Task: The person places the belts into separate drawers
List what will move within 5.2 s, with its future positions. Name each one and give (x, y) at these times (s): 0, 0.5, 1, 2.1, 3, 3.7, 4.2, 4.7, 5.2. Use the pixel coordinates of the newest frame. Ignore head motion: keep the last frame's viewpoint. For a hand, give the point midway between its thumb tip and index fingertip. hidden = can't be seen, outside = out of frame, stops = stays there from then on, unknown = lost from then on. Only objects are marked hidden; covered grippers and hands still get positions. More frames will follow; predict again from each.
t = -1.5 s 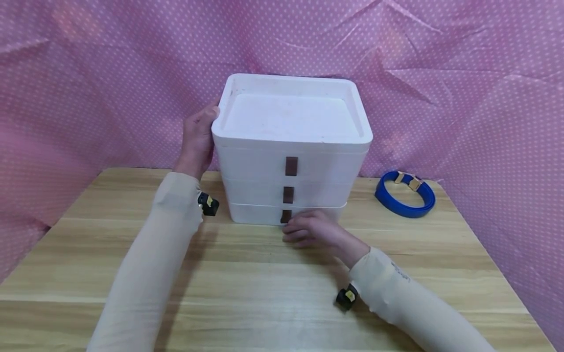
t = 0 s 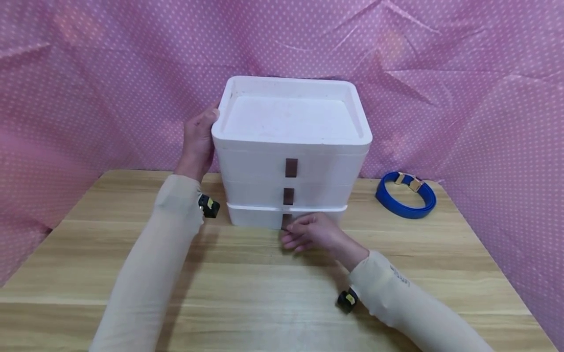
white plastic drawer with brown pull tab: (285, 218) (285, 219) (286, 222) (286, 227) (285, 229) (285, 231) stops
right hand: (282, 230) (282, 234) (282, 240) (283, 250) (282, 255) (281, 258) (281, 261) (281, 263) (281, 266)

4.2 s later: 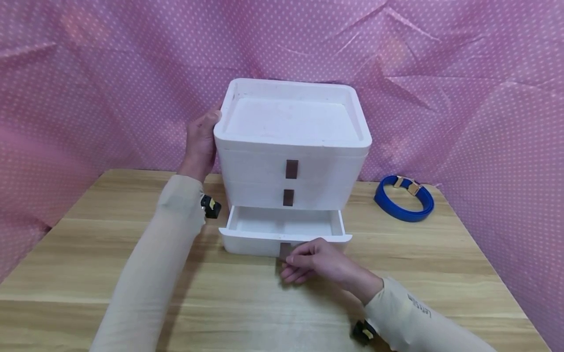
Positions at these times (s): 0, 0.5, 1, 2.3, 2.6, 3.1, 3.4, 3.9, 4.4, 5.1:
white plastic drawer with brown pull tab: (285, 234) (285, 234) (285, 235) hidden (286, 240) (285, 241) (285, 242) (284, 243) stops

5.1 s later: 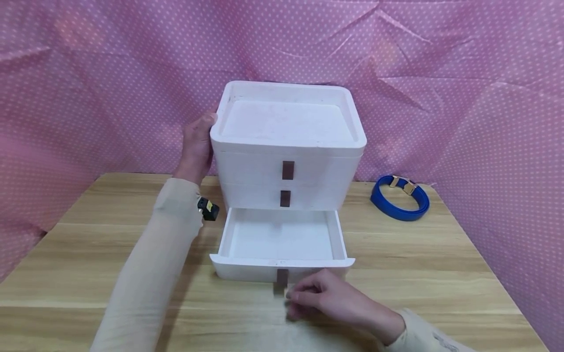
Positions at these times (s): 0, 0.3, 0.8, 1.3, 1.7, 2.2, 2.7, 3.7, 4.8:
coiled blue belt with gold buckle: (400, 198) (400, 198) (400, 198) (399, 193) (398, 195) (396, 196) (401, 189) (380, 201) (360, 220)
right hand: (286, 297) (323, 272) (375, 200) (385, 209) (385, 212) (386, 209) (391, 200) (374, 222) (355, 245)

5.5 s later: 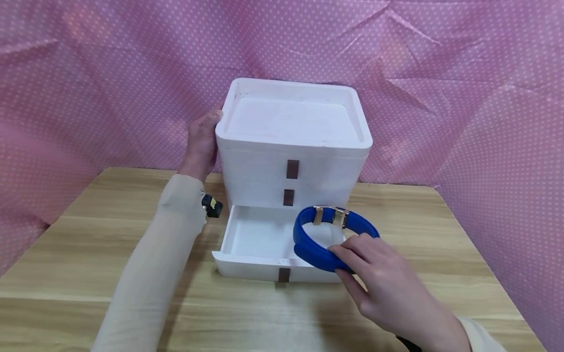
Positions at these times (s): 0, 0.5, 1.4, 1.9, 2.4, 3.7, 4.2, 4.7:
coiled blue belt with gold buckle: (335, 239) (317, 242) (302, 238) stops
right hand: (329, 264) (313, 264) (300, 251) (298, 247) (297, 251) (295, 251) (307, 266) (285, 290)

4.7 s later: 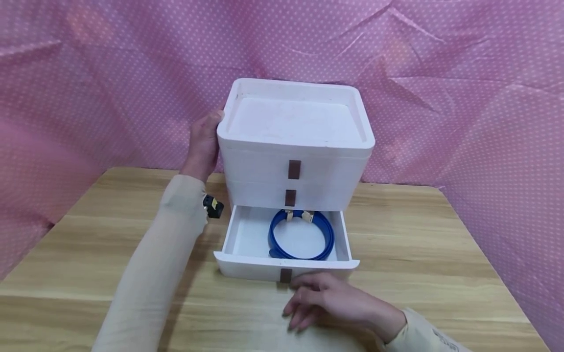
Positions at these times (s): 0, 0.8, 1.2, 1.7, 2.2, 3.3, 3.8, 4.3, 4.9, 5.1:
right hand: (287, 290) (281, 291) (280, 289) (278, 284) (280, 283) (284, 276) (285, 275) (284, 274) (284, 270) (284, 268)

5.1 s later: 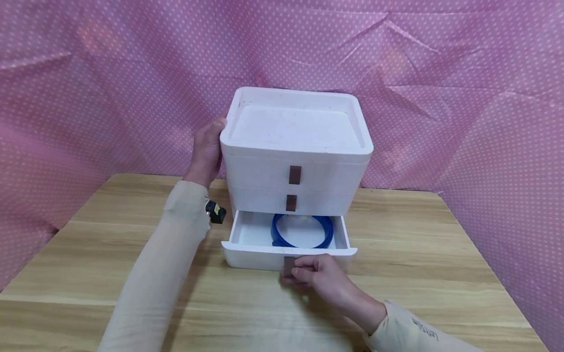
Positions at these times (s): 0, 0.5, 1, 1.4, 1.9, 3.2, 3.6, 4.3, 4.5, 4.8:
right hand: (285, 269) (284, 268) (284, 266) (282, 260) (283, 256) (283, 256) (284, 254) (285, 253) stops

